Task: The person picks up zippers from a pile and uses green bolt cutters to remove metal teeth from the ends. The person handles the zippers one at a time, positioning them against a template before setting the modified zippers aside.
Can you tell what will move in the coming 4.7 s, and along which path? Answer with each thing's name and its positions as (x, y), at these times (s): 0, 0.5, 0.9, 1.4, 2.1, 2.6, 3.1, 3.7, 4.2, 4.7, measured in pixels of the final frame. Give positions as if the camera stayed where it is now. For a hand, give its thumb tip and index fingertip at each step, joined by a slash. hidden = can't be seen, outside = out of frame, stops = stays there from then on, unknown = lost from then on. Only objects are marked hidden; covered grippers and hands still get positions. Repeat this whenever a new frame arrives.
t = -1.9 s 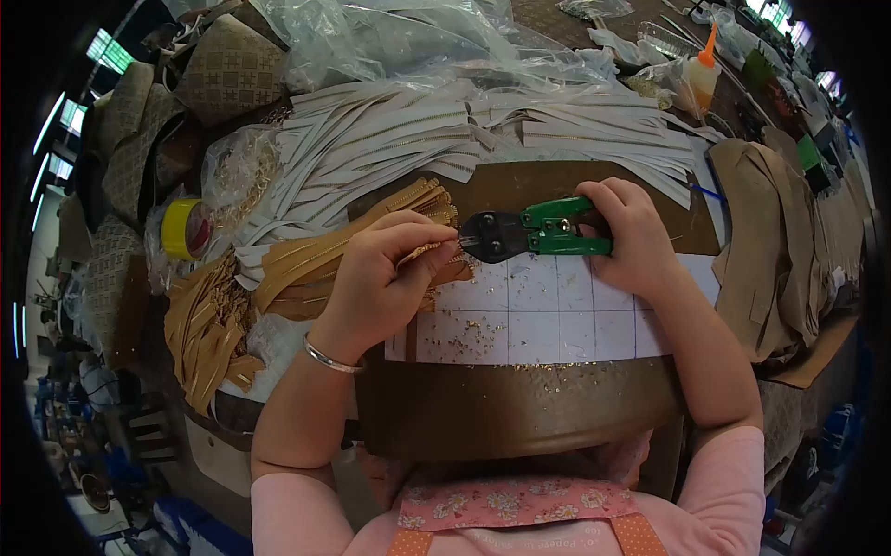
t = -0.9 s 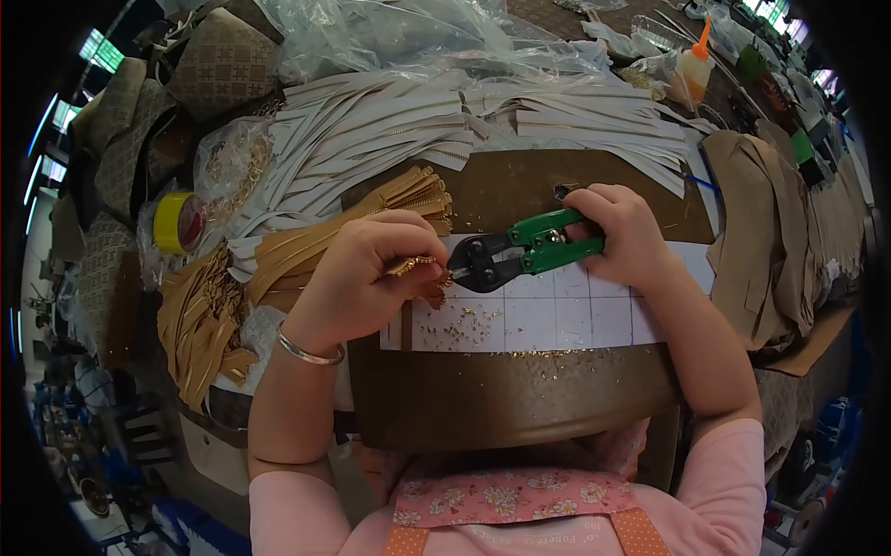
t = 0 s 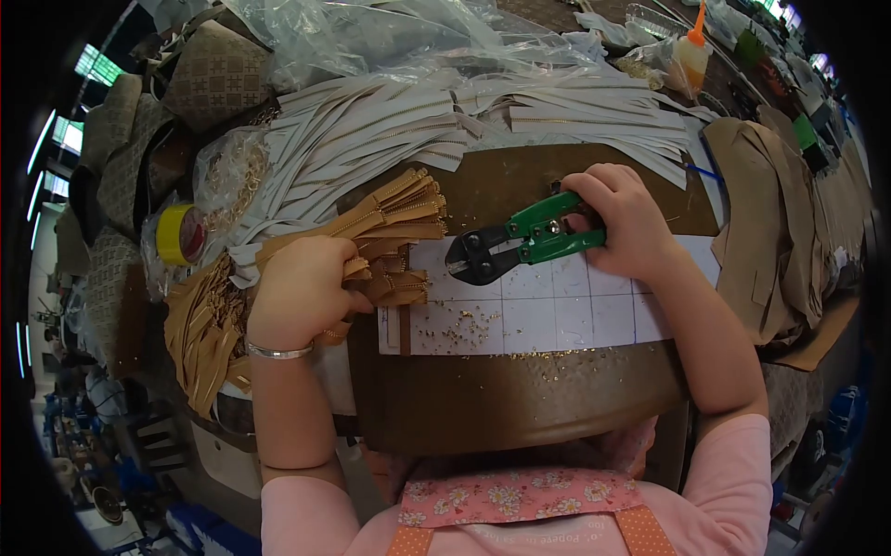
green bolt cutters: (522, 240) (522, 228) (522, 224) (518, 231) (520, 216) (519, 227) (511, 247) (519, 231) stops
bunch of tan zippers: (352, 271) (400, 244) (401, 243) (401, 245) (406, 237) (407, 257) (411, 271) (394, 279) (397, 249) (403, 245)
left hand: (359, 309)/(344, 269) (423, 254)/(429, 226) (434, 251)/(441, 232) (435, 251)/(433, 241) (436, 243)/(430, 223) (428, 247)/(432, 234) (413, 264)/(419, 255) (400, 308)/(401, 265) (411, 268)/(419, 247) (426, 258)/(429, 249)
right hand: (579, 219)/(570, 188) (580, 216)/(570, 179) (585, 214)/(573, 180) (585, 214)/(572, 181) (583, 207)/(572, 169) (583, 214)/(569, 177) (573, 235)/(569, 208) (588, 220)/(573, 189) stops

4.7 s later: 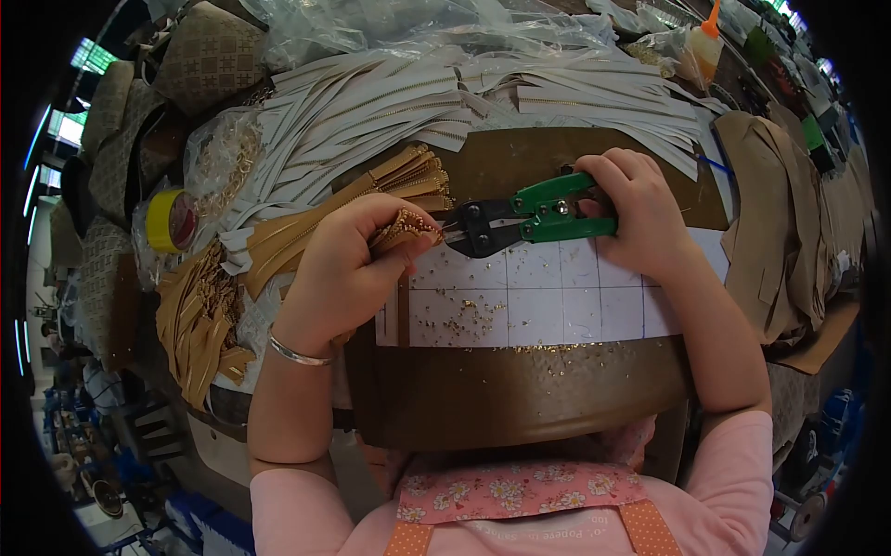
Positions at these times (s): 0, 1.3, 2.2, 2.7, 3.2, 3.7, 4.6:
bunch of tan zippers: (402, 229) (404, 224) (406, 231) (409, 234) (403, 255) (117, 347) hidden
left hand: (427, 244)/(431, 234) (422, 235)/(425, 223) (409, 230)/(424, 214) (413, 233)/(423, 219) (420, 259)/(431, 253) unknown
right hand: (597, 206)/(583, 171) (589, 214)/(587, 189) (593, 211)/(577, 161) (590, 209)/(580, 167) (586, 212)/(583, 188) (593, 206)/(577, 161) (595, 207)/(579, 162)

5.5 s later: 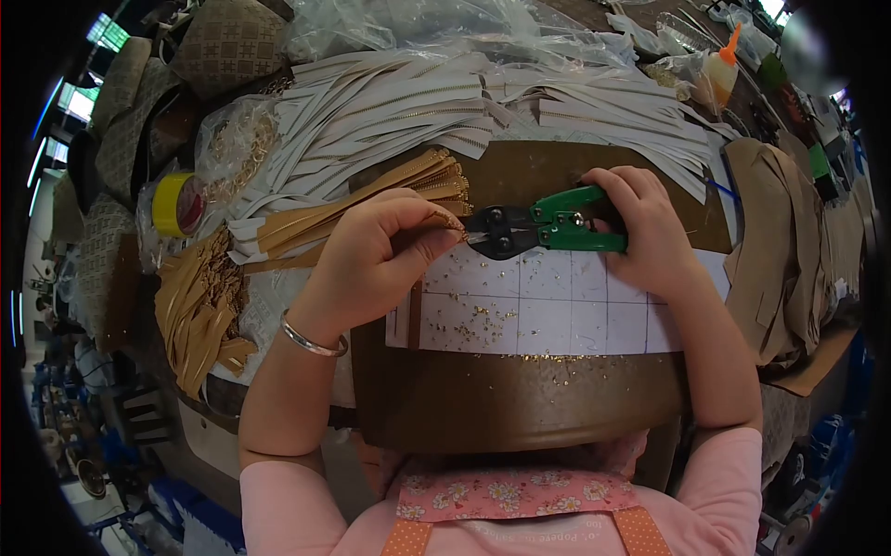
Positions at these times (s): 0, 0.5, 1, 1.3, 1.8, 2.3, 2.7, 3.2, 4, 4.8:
green bolt cutters: (542, 227) (542, 234) (538, 235) (543, 216) (541, 219) (539, 226) (536, 254) (534, 247) (533, 232) (534, 220)
bunch of tan zippers: (429, 227) (432, 233) (425, 232) (432, 238) (438, 249) (442, 255) (436, 288) (369, 198) (397, 195) (418, 211)
left hand: (450, 241)/(455, 234) (450, 248)/(451, 241) (440, 241)/(441, 239) (445, 232)/(452, 215) (444, 232)/(451, 223) (453, 236)/(451, 232) (432, 267)/(444, 269) (404, 209)/(399, 193) (420, 199)/(417, 160) (448, 223)/(441, 226)
right hand: (603, 226)/(590, 178) (602, 230)/(594, 194) (603, 235)/(596, 210) (603, 222)/(598, 182) (603, 223)/(596, 182) (601, 224)/(596, 188) (600, 242)/(593, 214) (601, 233)/(589, 196) (604, 233)/(591, 191) (598, 229)/(592, 184)

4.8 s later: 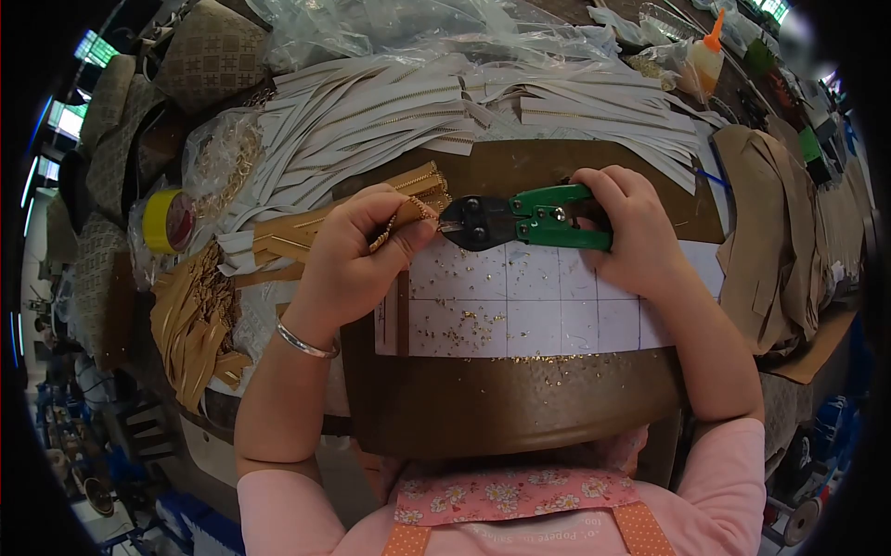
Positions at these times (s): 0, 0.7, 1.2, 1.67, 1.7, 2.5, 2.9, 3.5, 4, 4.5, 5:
green bolt cutters: (521, 220) (519, 224) (517, 226) (518, 232) (518, 232) (523, 211) (521, 220) (514, 258) (516, 241) (518, 221) (516, 221)
bunch of tan zippers: (401, 218) (404, 222) (402, 221) (406, 224) (404, 224) (396, 238) (399, 247) (377, 235) (387, 182) (394, 211) (393, 225)
left hand: (431, 229)/(425, 232) (430, 228)/(416, 226) (430, 232)/(412, 234) (429, 238)/(416, 237) (428, 238)/(416, 237) (429, 223)/(433, 214) (429, 231)/(431, 222) (409, 245)/(413, 240) (414, 164)/(403, 156) (419, 222)/(421, 192) (424, 229)/(425, 218)
right hand: (587, 225)/(578, 180) (591, 222)/(578, 180) (585, 230)/(579, 186) (584, 236)/(584, 208) (584, 236)/(585, 209) (587, 215)/(580, 171) (588, 218)/(581, 181) (585, 238)/(573, 208) (580, 230)/(575, 197) (588, 228)/(581, 184) (589, 227)/(580, 183)

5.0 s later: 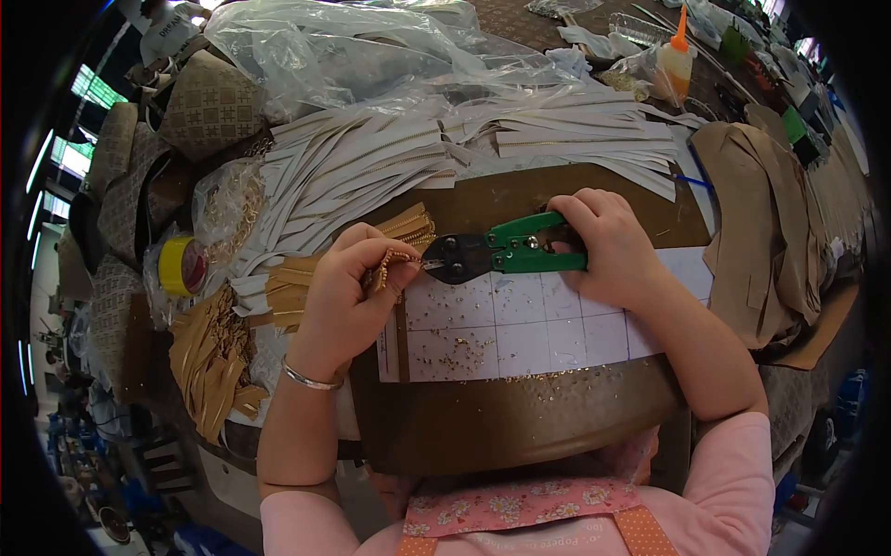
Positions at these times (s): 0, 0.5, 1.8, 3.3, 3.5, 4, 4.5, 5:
bunch of tan zippers: hidden hidden hidden (366, 231) (399, 233) (379, 241) (385, 259) (391, 262)
left hand: (412, 269)/(412, 258) (411, 267)/(409, 260) (419, 256)/(415, 251) (386, 239)/(374, 225) (406, 229)/(395, 202) (412, 247)/(405, 215) (419, 259)/(418, 254) (422, 266)/(417, 260)

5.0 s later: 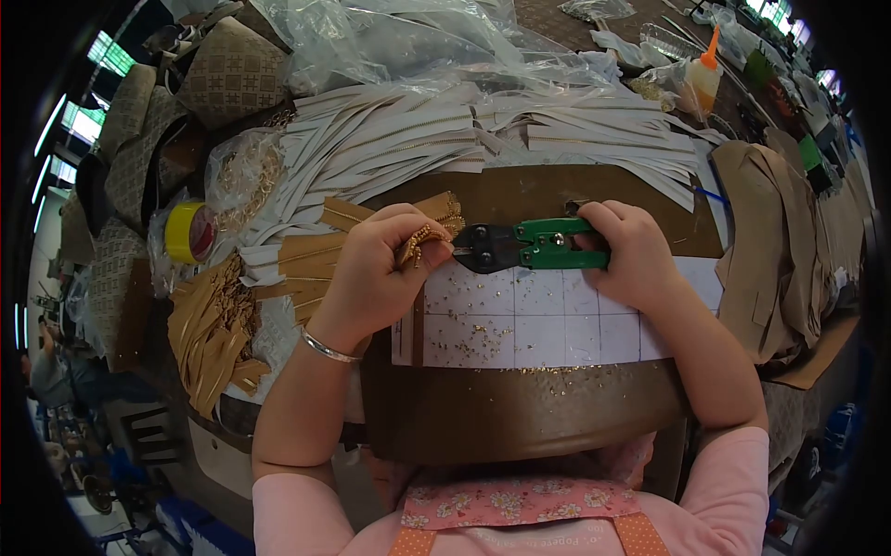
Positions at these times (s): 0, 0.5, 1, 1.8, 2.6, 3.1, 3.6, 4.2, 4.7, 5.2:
green bolt cutters: (528, 246) (531, 229) (528, 232) (525, 243) (520, 254) (525, 238) stops
bunch of tan zippers: (419, 242) (419, 237) (420, 246) (420, 255) (411, 223) (407, 237) (408, 231) (407, 236) stops
left hand: (450, 249)/(446, 242) (447, 236)/(449, 224) (446, 242)/(449, 228) (443, 249)/(444, 241) (436, 239)/(425, 209) (432, 246)/(429, 217) (423, 246)/(432, 222) (425, 250)/(435, 227) stops
right hand: (587, 247)/(583, 221) (589, 234)/(587, 200) (592, 235)/(585, 199) (591, 250)/(586, 223) (589, 252)/(580, 215) (591, 245)/(582, 209) stops

